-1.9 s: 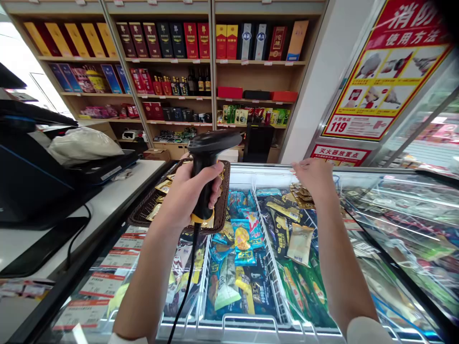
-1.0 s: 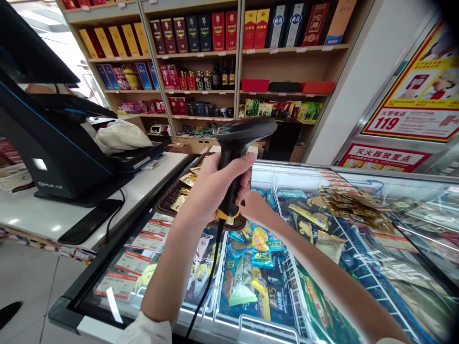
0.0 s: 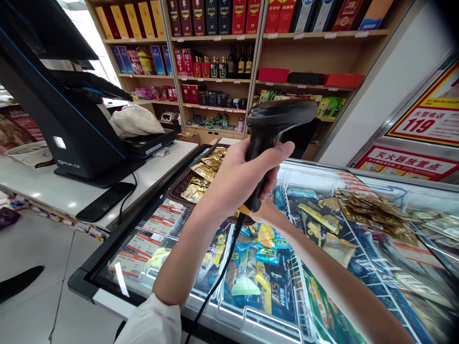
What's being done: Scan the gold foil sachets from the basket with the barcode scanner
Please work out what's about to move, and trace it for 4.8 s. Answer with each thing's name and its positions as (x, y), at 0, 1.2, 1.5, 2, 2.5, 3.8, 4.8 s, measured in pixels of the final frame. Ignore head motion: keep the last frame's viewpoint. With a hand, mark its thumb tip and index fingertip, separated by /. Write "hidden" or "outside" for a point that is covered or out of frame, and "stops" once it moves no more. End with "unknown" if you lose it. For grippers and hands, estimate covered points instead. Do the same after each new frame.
black barcode scanner: (267, 145) (263, 142) (273, 149) (285, 154) (290, 159) (291, 161) (280, 148)
gold foil sachet: hidden (278, 169) (292, 157) (311, 148) (322, 140) (345, 141) (364, 191)
left hand: (300, 147)/(281, 166) (296, 144)/(279, 156) (303, 151)/(285, 165) (312, 159)/(293, 173) (319, 164)/(297, 178) (319, 168)/(298, 183) (306, 157)/(290, 165)
right hand: (239, 203)/(240, 202) (279, 163)/(282, 167) (299, 153)/(303, 158) (323, 144)/(327, 148) (341, 138)/(344, 144) (366, 141)/(373, 144) (381, 187)/(381, 185)

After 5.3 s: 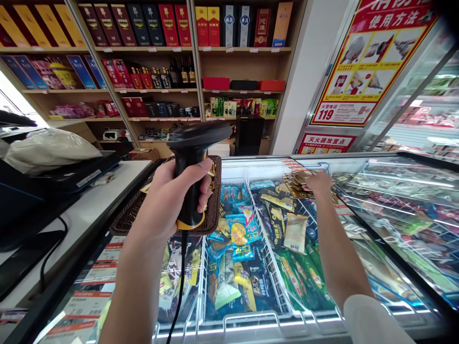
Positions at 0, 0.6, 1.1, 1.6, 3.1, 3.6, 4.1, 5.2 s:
black barcode scanner: (191, 161) (176, 162) (168, 163) (167, 164) (146, 158) (152, 161) (149, 161) (210, 170)
left hand: (214, 165)/(212, 172) (201, 161)/(197, 168) (196, 162)/(193, 171) (196, 163)/(190, 175) (173, 156)/(175, 170) (180, 163)/(171, 183) (178, 163)/(177, 175) (231, 167)/(222, 179)
right hand: (306, 180)/(306, 178) (304, 160)/(302, 169) (260, 159)/(262, 167) (212, 182)/(215, 192) unknown

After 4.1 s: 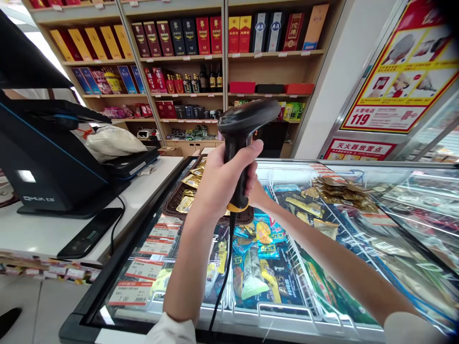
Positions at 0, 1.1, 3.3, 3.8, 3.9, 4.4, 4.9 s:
black barcode scanner: (240, 143) (269, 158) (284, 162) (284, 160) (285, 158) (260, 155) (241, 151)
gold foil sachet: hidden (286, 155) (346, 149) (345, 178) (345, 183) hidden hidden
left hand: (266, 145)/(259, 155) (289, 157)/(278, 168) (305, 166)/(292, 174) (305, 166)/(294, 169) (307, 165)/(295, 171) (285, 160)/(274, 166) (273, 156)/(256, 167)
right hand: (231, 192)/(236, 194) (298, 154)/(300, 154) (362, 152)/(366, 154) unknown

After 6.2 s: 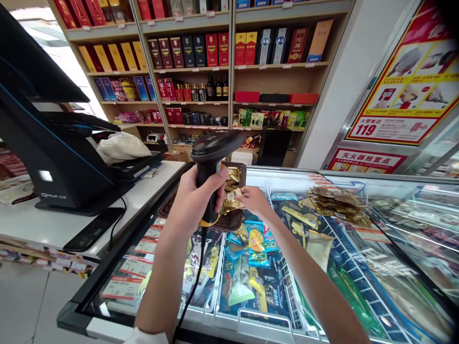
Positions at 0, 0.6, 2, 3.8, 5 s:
black barcode scanner: (210, 167) (232, 174) (249, 184) (200, 165) (195, 164)
gold foil sachet: (232, 200) (286, 169) (280, 165) hidden hidden
left hand: (232, 171)/(224, 175) (250, 175)/(244, 183) (268, 186)/(257, 196) (218, 173)/(221, 172) (216, 171)/(216, 177)
right hand: (236, 197)/(237, 197) (296, 170)/(298, 172) (285, 165)/(291, 168) unknown

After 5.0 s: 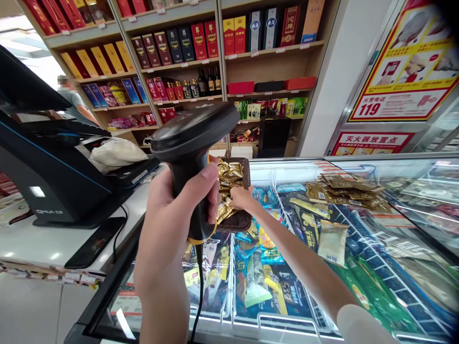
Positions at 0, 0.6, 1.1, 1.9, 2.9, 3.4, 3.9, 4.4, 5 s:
black barcode scanner: (191, 161) (205, 161) (249, 169) (264, 172) (263, 172) (263, 169) (260, 170) (231, 161) (196, 155)
gold foil sachet: (225, 206) (242, 174) (306, 141) (318, 130) (333, 135) (416, 140) (346, 172) stops
left hand: (219, 167)/(220, 175) (230, 164)/(223, 178) (270, 166)/(259, 177) (288, 172)/(278, 185) (287, 172)/(276, 185) (288, 174)/(272, 190) (289, 174)/(274, 186) (252, 163)/(243, 176) (217, 155)/(215, 167)
right hand: (233, 203)/(233, 202) (252, 173)/(254, 177) (298, 149)/(305, 156) (308, 141)/(312, 151) (320, 143)/(324, 145) (375, 146)/(380, 146) unknown

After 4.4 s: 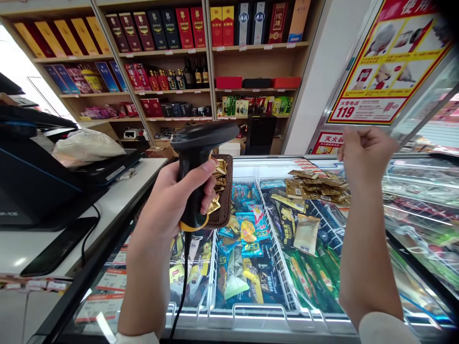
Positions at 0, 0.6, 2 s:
black barcode scanner: (196, 163) (157, 156) (234, 174)
gold foil sachet: hidden (202, 204) (281, 138)
left hand: (217, 166)/(211, 178) (179, 157)/(180, 169) (255, 177)/(248, 186)
right hand: (348, 130)/(347, 142) (200, 213)/(210, 199) (295, 139)/(297, 146)

